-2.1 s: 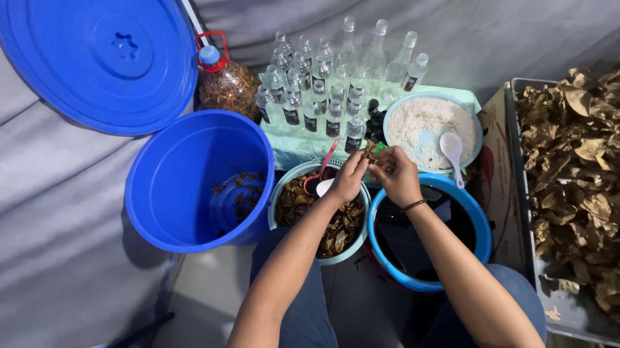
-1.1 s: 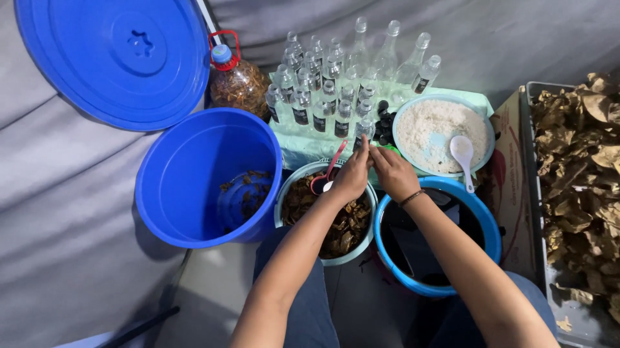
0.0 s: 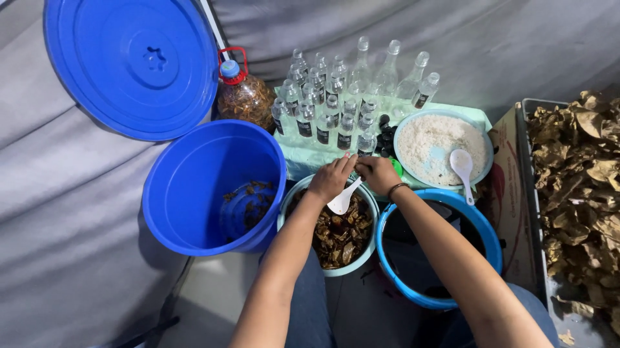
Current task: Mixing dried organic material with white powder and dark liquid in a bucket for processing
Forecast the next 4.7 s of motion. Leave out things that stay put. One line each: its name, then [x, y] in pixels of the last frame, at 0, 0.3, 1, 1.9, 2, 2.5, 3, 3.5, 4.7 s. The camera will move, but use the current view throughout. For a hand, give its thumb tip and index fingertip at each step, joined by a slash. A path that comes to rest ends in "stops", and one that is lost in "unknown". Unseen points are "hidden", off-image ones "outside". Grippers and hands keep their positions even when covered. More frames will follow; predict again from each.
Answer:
bunch of dried brown leaves: [358, 167] [354, 169] hidden hidden hidden hidden [258, 164] [229, 159] [216, 167]
left hand: [350, 167]/[356, 154] [353, 169]/[355, 156] [347, 162]/[350, 166] [340, 168]/[338, 170] [339, 167]/[336, 170] [301, 167]/[296, 162] [247, 168]/[256, 162] [222, 160]/[226, 150] [209, 173]/[215, 173]
right hand: [358, 168]/[355, 163] [360, 169]/[360, 162] [355, 165]/[349, 156] [357, 169]/[350, 148] [352, 169]/[346, 147] [314, 163]/[310, 159] [263, 170]/[263, 175] [235, 164]/[235, 156] [225, 164]/[210, 149]

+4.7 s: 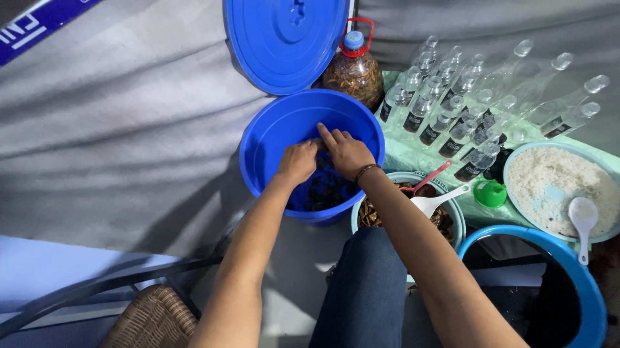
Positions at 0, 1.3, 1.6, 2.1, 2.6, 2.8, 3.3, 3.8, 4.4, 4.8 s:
bunch of dried brown leaves: [321, 147] [324, 144] [322, 142] [318, 140] [323, 137] [325, 136] [324, 133] [329, 133] [322, 139] [324, 136]
left hand: [312, 150]/[316, 151] [313, 146]/[316, 146] [312, 148]/[318, 142] [310, 143]/[315, 140] [308, 143]/[319, 135] [307, 143]/[319, 136] [310, 137]/[319, 137] [312, 143]/[327, 125] [315, 142]/[320, 137] [314, 145]/[323, 132]
right hand: [331, 147]/[322, 128] [337, 145]/[330, 139] [335, 148]/[332, 147] [331, 141]/[325, 134] [331, 140]/[332, 140] [328, 142]/[325, 132] [331, 141]/[327, 126] [327, 135]/[331, 133] [329, 143]/[326, 115] [335, 132]/[327, 131]

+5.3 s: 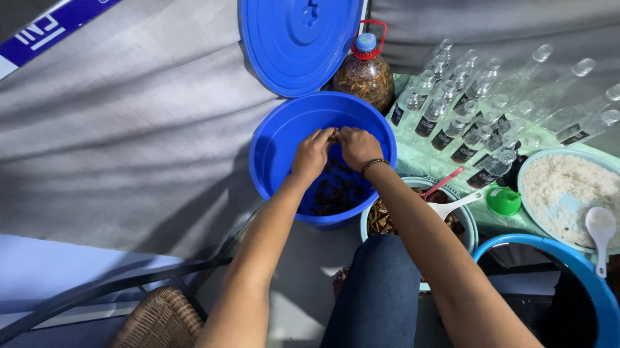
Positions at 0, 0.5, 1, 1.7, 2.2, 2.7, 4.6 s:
left hand: [326, 141]/[335, 129] [318, 145]/[325, 143] [330, 144]/[337, 133] [318, 148]/[332, 134] [327, 145]/[338, 138] [321, 147]/[326, 148] [454, 222]/[455, 205]
right hand: [338, 135]/[346, 142] [341, 141]/[330, 128] [342, 138]/[349, 141] [346, 139]/[338, 136] [342, 144]/[350, 148] [341, 154]/[350, 147] outside

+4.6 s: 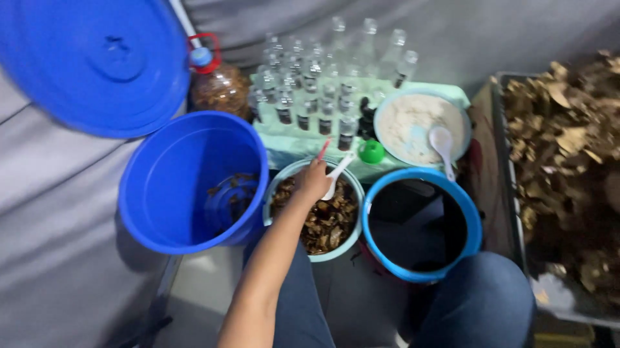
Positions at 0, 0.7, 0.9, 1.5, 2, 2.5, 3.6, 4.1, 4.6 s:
bunch of dried brown leaves: hidden [596, 133] [596, 133] [596, 133] [596, 133] [596, 133] [602, 148] [524, 138] [401, 124]
left hand: [328, 179]/[324, 165] [550, 187]/[553, 167] [553, 196]/[560, 170] [561, 182]/[573, 176] [558, 189]/[565, 193] [592, 176]/[585, 173] [576, 137]/[571, 138] [508, 142]/[519, 124] [390, 124]/[394, 123]
right hand: [597, 147]/[596, 144] outside outside outside outside outside [604, 164]/outside [529, 151]/[536, 140] [395, 146]/[394, 128]

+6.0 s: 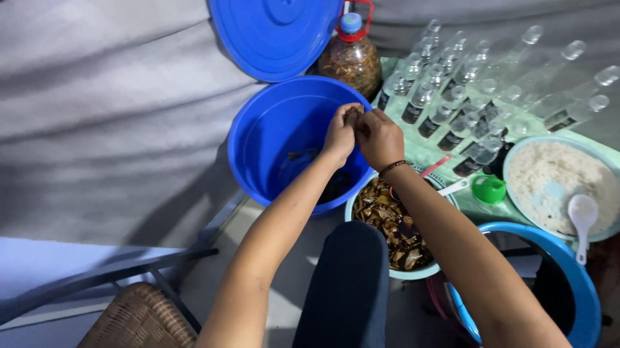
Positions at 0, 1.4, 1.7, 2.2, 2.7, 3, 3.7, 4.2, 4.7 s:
bunch of dried brown leaves: [355, 119] [317, 111] [324, 115] [308, 112] [316, 118] [308, 113] [316, 122] [319, 107] [310, 110]
left hand: [354, 114]/[360, 107] [312, 117]/[318, 104] [316, 126]/[311, 94] [304, 116]/[310, 104] [308, 120]/[318, 116] [309, 113]/[315, 106] [313, 117]/[317, 122] [313, 105]/[318, 95] [308, 107]/[312, 119]
right hand: [358, 130]/[361, 126] [317, 118]/[321, 108] [314, 123]/[323, 109] [312, 118]/[312, 113] [318, 121]/[318, 111] [313, 120]/[312, 107] [318, 121]/[325, 129] [331, 98]/[322, 108] [317, 117]/[314, 95]

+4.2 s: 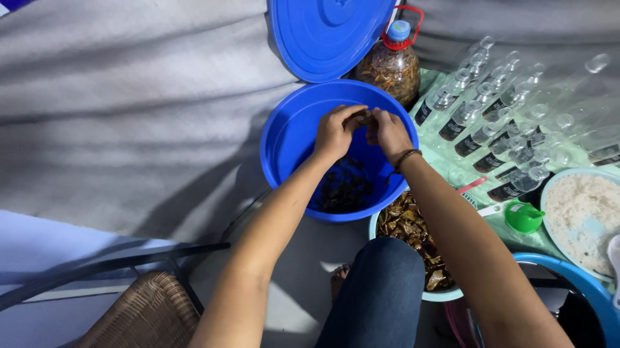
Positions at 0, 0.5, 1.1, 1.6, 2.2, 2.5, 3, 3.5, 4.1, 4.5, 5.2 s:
bunch of dried brown leaves: [362, 118] [353, 120] [371, 122] [362, 143] hidden hidden hidden hidden hidden hidden hidden
small dried leaf scraps: hidden hidden hidden hidden hidden hidden hidden hidden outside outside [619, 302]
left hand: [358, 116]/[365, 106] [351, 117]/[353, 129] [370, 128]/[371, 117] [359, 140]/[354, 147] [446, 184]/[458, 170] [565, 277]/[585, 270] outside outside outside outside [616, 302]/outside
right hand: [376, 111]/[364, 120] [360, 128]/[360, 105] [370, 118]/[376, 128] [386, 151]/[386, 134] [557, 270]/[555, 257] outside outside outside outside outside outside

